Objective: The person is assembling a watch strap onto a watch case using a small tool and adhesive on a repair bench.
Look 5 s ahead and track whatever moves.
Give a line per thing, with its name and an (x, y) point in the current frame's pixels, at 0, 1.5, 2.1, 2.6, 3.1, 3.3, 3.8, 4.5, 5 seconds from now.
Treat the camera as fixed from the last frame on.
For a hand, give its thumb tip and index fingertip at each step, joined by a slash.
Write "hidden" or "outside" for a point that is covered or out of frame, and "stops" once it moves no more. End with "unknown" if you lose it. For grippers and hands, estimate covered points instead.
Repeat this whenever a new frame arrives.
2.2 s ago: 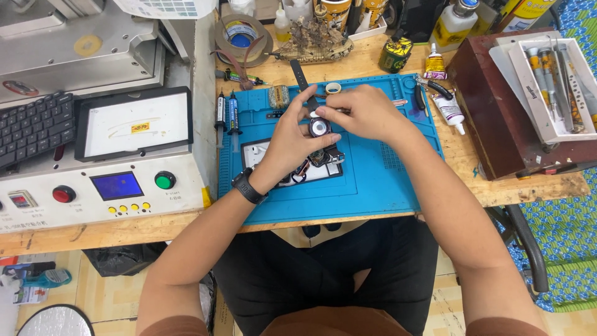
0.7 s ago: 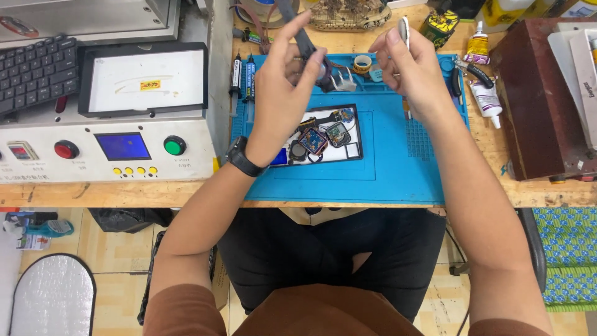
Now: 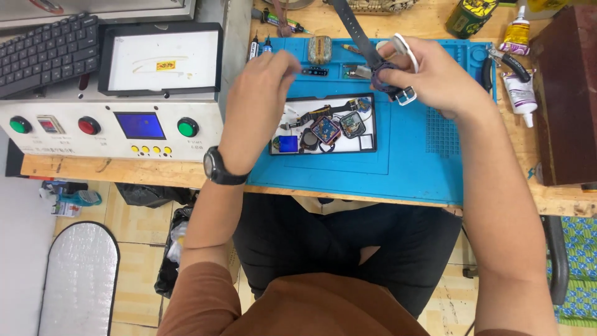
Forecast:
black wristwatch with strap: (381, 73) (354, 66) stops
metal tweezers with white cotton pad: (406, 53) (398, 66) (406, 71) (409, 72) (411, 71) (410, 72) (411, 72) (404, 79) (405, 76)
left hand: (289, 74)/(292, 75) (353, 83)/(359, 72) (352, 98)/(354, 84) (354, 101)/(353, 79) (352, 98)/(353, 82) (351, 98)/(351, 85) (353, 100)/(352, 79) stops
right hand: (379, 78)/(377, 61) (361, 94)/(360, 83) (362, 101)/(360, 86) (364, 102)/(360, 89) (368, 104)/(362, 88) (366, 105)/(360, 87) (368, 103)/(360, 85) (369, 92)/(359, 96) (365, 96)/(358, 89)

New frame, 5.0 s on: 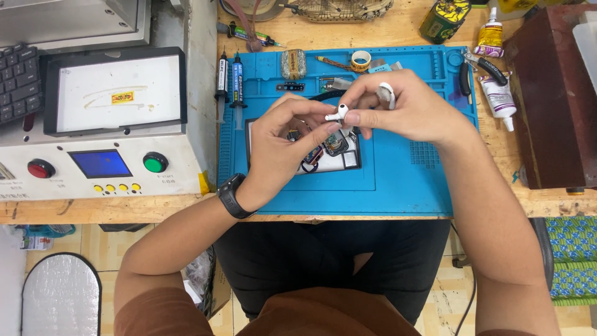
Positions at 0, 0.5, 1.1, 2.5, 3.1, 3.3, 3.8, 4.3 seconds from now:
metal tweezers with white cotton pad: (386, 95) (386, 93) (385, 92) (392, 86) (392, 82) (385, 89) (356, 102) (348, 99)
white wireless earbud: (339, 114) (336, 112) (336, 112) (340, 109) (341, 106) (337, 109) (330, 102) (329, 103)
left hand: (337, 125)/(331, 107) (335, 121)/(329, 109) (335, 120)/(331, 106) (326, 114)/(330, 105) (334, 121)/(332, 103) (331, 119)/(327, 108) (328, 110)/(322, 104) (328, 112)/(322, 106)
right hand: (346, 119)/(338, 110) (346, 116)/(336, 103) (345, 114)/(337, 101) (346, 110)/(340, 102) (346, 104)/(341, 99) (342, 117)/(336, 103) (354, 89)/(357, 110) (344, 95)/(357, 99)

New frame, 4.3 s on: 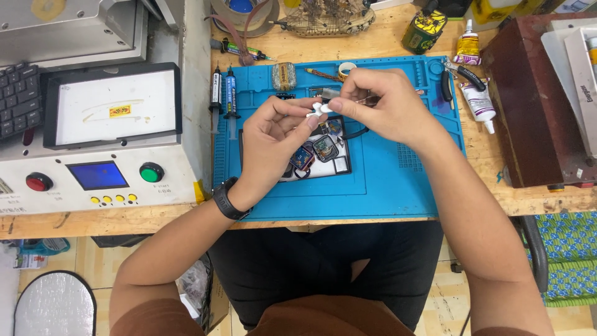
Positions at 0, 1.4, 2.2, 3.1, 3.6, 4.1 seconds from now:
metal tweezers with white cotton pad: (334, 106) (345, 108) (346, 104) (349, 102) (347, 103) (344, 106)
left hand: (315, 119)/(309, 114) (315, 113)/(316, 101) stops

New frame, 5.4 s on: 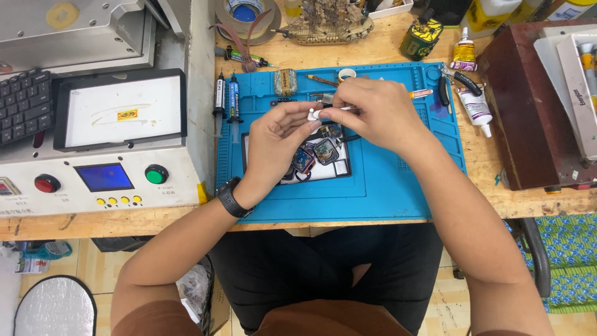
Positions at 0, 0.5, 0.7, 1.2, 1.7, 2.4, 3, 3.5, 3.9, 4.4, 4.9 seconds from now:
left hand: (319, 122)/(317, 101) (318, 122)/(317, 101) (317, 119)/(317, 99) (312, 116)/(315, 95) (310, 113)/(312, 93) (319, 122)/(317, 99) (317, 124)/(314, 100) (318, 124)/(318, 100) (317, 119)/(318, 97) (309, 115)/(303, 107) (312, 113)/(307, 102)
right hand: (323, 112)/(341, 112) (322, 113)/(342, 117) (327, 104)/(348, 110) (327, 106)/(346, 111) (328, 110)/(343, 115) (328, 105)/(343, 111) (326, 110)/(340, 112) (328, 110)/(341, 112) (326, 106)/(340, 110) (326, 107)/(337, 113) (330, 98)/(341, 107)

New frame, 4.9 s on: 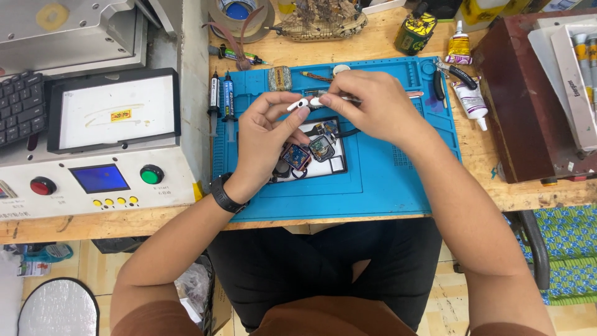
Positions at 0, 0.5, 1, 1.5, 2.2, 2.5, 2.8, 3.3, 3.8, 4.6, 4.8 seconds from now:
black wristwatch with strap: (350, 132) (350, 132) (350, 132) (350, 132) (337, 104) (335, 112) (308, 136) (307, 141) (310, 142) (321, 136) (319, 135)
metal tweezers with white cotton pad: (340, 99) (354, 84) (345, 95) (342, 99) (348, 87) (351, 82) (336, 82) (341, 101) (338, 107) (340, 109) (344, 95)
white wireless earbud: (298, 105) (261, 81) (265, 107) (264, 100) (261, 102) stops
left hand: (306, 109)/(300, 98) (265, 84)/(262, 83) (266, 112)/(263, 112) (257, 103)/(258, 103) (281, 98)/(283, 82) (321, 94)/(328, 88) (292, 98)/(307, 97) (312, 116)/(317, 97) (316, 125)/(316, 95) (321, 123)/(319, 85) (323, 121)/(321, 90)
right hand: (323, 94)/(335, 102) (335, 79)/(346, 88) (327, 96)/(341, 95) (328, 103)/(340, 97) (339, 99)/(339, 96) (332, 99)/(331, 97) (333, 87)/(329, 101) (322, 103)/(333, 110) (318, 108)/(333, 114) (319, 111)/(334, 116) (325, 94)/(340, 103)

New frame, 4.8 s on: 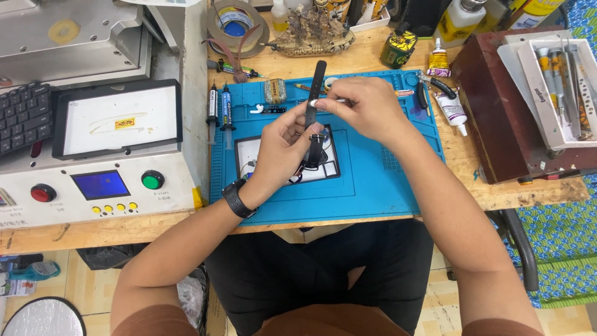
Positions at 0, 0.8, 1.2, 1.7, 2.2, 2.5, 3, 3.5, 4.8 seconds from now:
black wristwatch with strap: (313, 138) (315, 145) (309, 147) (317, 156) (321, 147) (305, 144) (302, 147) (304, 150) (305, 153)
metal tweezers with white cotton pad: (336, 102) (337, 103) (344, 86) (360, 98) (364, 87) (347, 91) (334, 108) stops
left hand: (317, 126)/(315, 97) (319, 127)/(317, 103) (315, 118)/(315, 97) (319, 120)/(326, 95) (334, 138)/(332, 113) (314, 122)/(316, 95) (310, 124)/(315, 94) (310, 133)/(314, 100) (309, 136)/(313, 96)
right hand: (318, 101)/(332, 109) (318, 102)/(333, 110) (331, 80)/(342, 95) (326, 114)/(326, 110) (324, 94)/(340, 106) (356, 77)/(330, 90) (316, 110)/(323, 100) (315, 111)/(332, 111) (313, 112)/(331, 116)

